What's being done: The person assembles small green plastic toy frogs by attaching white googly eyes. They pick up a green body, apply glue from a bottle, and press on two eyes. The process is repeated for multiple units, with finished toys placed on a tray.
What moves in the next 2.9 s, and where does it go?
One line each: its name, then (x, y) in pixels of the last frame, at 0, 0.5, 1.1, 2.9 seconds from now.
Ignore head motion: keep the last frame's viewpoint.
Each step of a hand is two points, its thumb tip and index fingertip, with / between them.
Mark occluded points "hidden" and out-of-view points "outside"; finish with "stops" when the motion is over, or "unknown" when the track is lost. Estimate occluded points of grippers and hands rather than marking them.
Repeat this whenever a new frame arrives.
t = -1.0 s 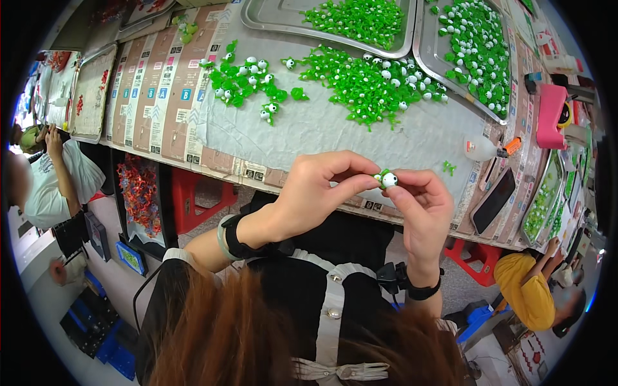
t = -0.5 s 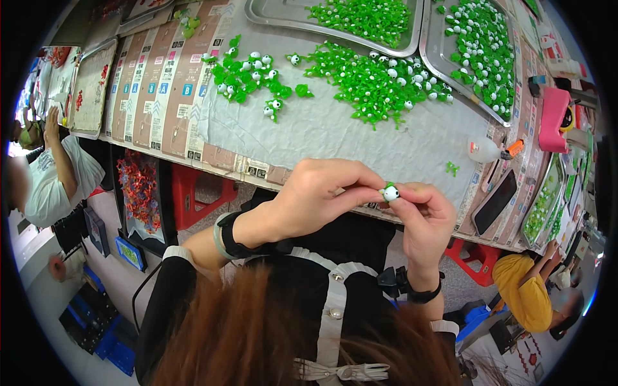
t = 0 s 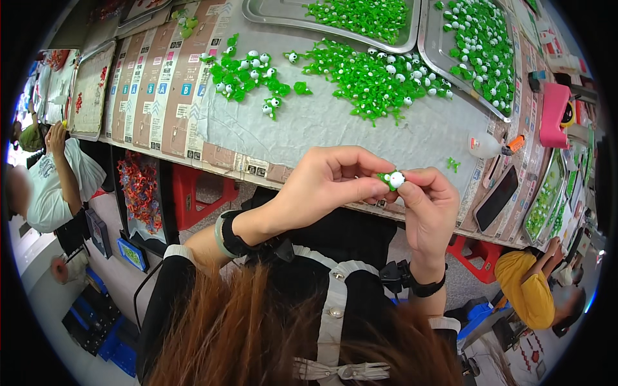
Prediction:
green toy frog with googly eyes: (393, 180) (396, 198) (395, 195) (284, 111)
glue bottle with orange tip: (487, 147) (487, 147) (487, 147) (500, 155)
left hand: (378, 186)/(386, 170) (381, 204)/(391, 187) (379, 202)/(389, 184) (358, 120)/(357, 111)
right hand: (405, 184)/(404, 176) (402, 203)/(407, 193) (404, 201)/(408, 191) (490, 158)/(498, 147)

